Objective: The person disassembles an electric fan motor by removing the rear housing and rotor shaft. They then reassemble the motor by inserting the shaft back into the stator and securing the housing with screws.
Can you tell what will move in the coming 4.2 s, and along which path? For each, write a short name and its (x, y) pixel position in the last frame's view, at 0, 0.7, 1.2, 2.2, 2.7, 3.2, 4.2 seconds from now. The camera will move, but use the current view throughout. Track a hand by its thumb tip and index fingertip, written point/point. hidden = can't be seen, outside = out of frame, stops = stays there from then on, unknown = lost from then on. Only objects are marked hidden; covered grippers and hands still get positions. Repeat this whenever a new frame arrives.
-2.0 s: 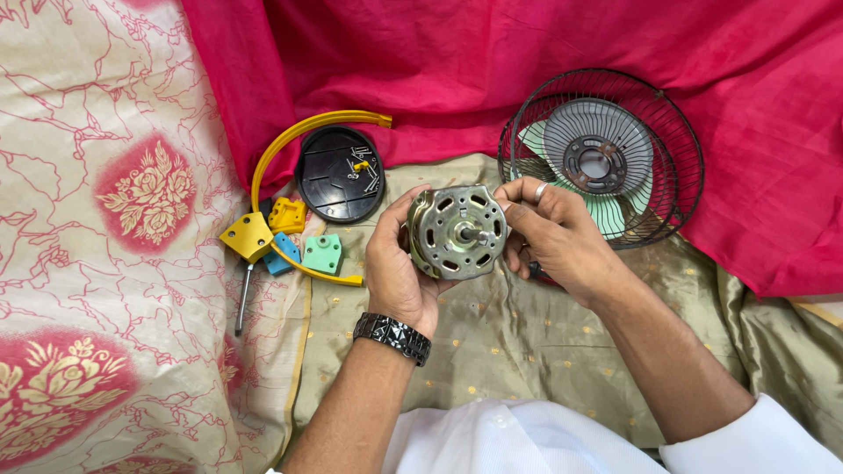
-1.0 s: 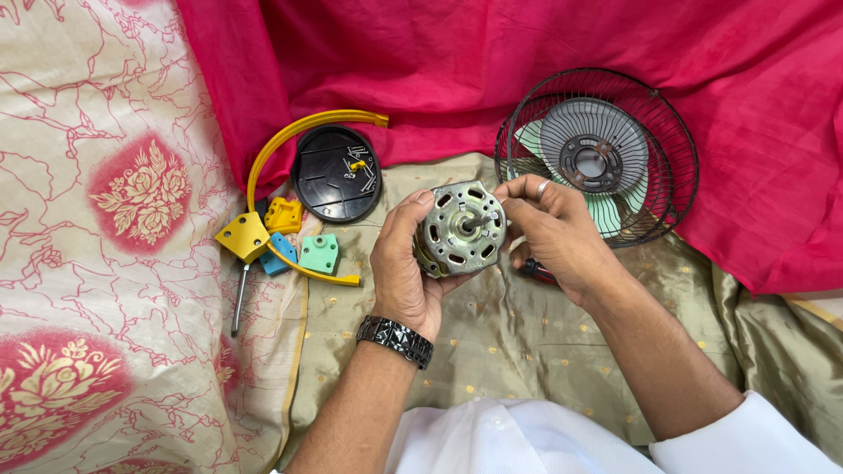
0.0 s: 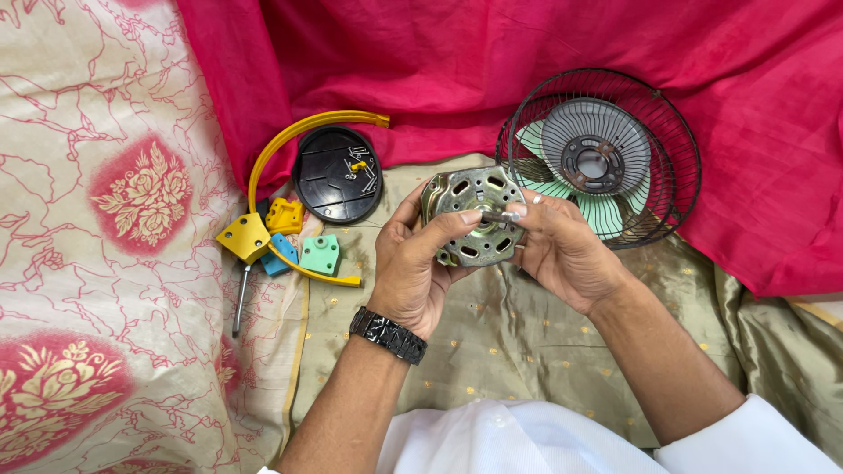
metal fan motor: (473, 217) (480, 217) (479, 241) (462, 252) (460, 251) (459, 249) (467, 246)
left hand: (468, 217)/(449, 175) (484, 221)/(466, 207) (476, 243)/(453, 230) (451, 256)/(440, 262) (441, 255)/(432, 255) (440, 253)/(433, 252) (451, 262)/(433, 255)
right hand: (517, 211)/(484, 194) (524, 217)/(492, 210) (497, 251)/(477, 246) (470, 261)/(476, 276) (466, 261)/(472, 264) (475, 259)/(474, 258) (495, 287)/(499, 263)

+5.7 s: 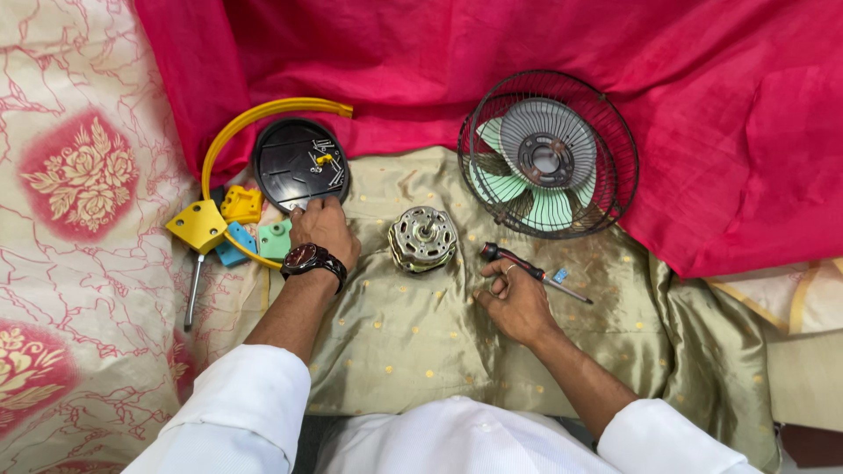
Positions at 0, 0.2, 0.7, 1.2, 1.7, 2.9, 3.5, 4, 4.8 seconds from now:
round black tray of screws: (300, 166) (312, 174) (329, 183) stops
long silver screw: hidden hidden hidden hidden (328, 173) (375, 231) (385, 225) (386, 219) hidden
left hand: (342, 235)/(332, 210) (336, 236)/(333, 219) (343, 229)/(337, 225) (349, 191)/(335, 181) (328, 174)/(321, 171) (362, 235)/(368, 224) (375, 220)/(379, 215) (382, 211)/(390, 211) (382, 219)/(388, 215)
right hand: (479, 298)/(488, 277) (478, 294)/(490, 276) (477, 290)/(490, 277) (477, 289)/(489, 274) (475, 288)/(488, 273) (489, 269)/(495, 245) stops

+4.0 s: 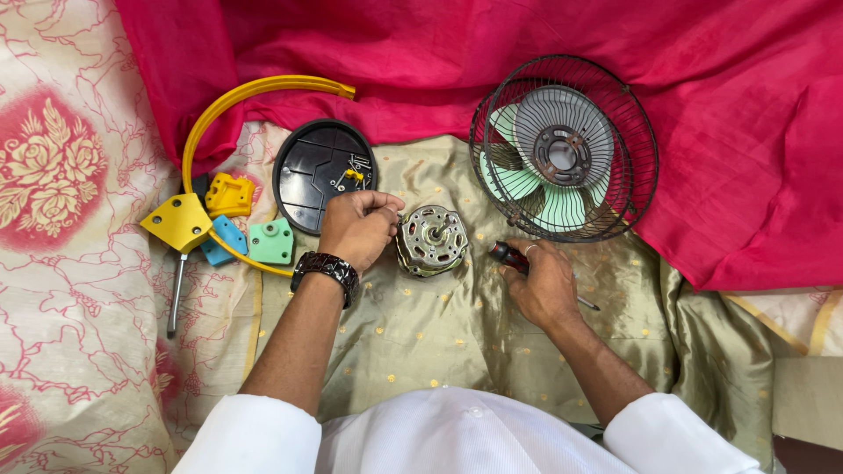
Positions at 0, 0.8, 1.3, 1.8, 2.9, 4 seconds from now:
metal fan motor: (431, 240) (431, 240) (430, 235) (433, 237) (456, 266) (424, 250)
left hand: (396, 206)/(403, 206) (395, 215)/(400, 209) (444, 254)/(408, 232) (447, 259)/(405, 232) (464, 305)/(455, 233) (411, 277)/(413, 217)
right hand: (505, 270)/(508, 244) (503, 270)/(508, 244) (504, 268)/(507, 240) (451, 243)/(453, 219) (462, 266)/(463, 231) (437, 275)/(438, 231)

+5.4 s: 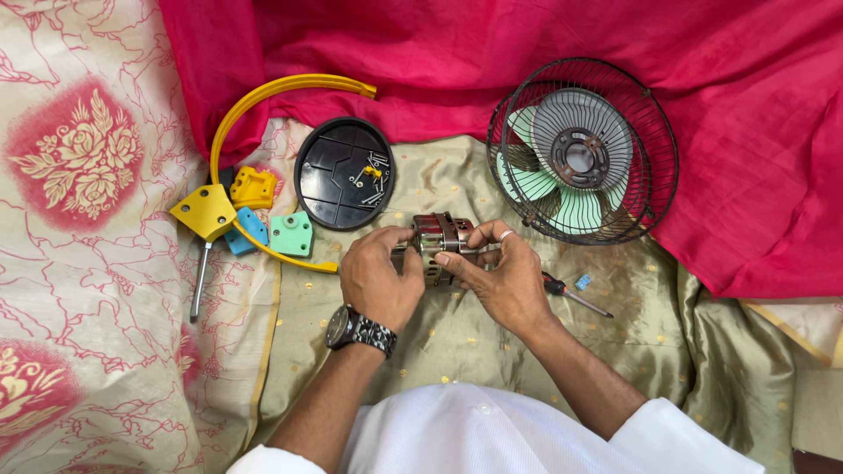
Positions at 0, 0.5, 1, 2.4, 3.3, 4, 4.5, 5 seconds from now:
metal fan motor: (441, 246) (439, 236) (442, 238) (436, 233) (445, 226) (444, 237) stops
small metal nut: hidden hidden hidden hidden hidden (484, 235) (477, 234) (466, 226)
left hand: (410, 249)/(407, 231) (473, 281)/(422, 221) (446, 270)/(435, 215) (448, 267)/(431, 213) (454, 255)/(439, 203) (466, 259)/(438, 215) (468, 264)/(444, 219) (465, 266)/(444, 219)
right hand: (443, 257)/(469, 248) (475, 242)/(467, 242) (477, 244)/(474, 247) (377, 166)/(369, 154) (500, 206)/(495, 207) (498, 237)/(490, 230) (489, 230)/(487, 222) (474, 228)/(471, 222)

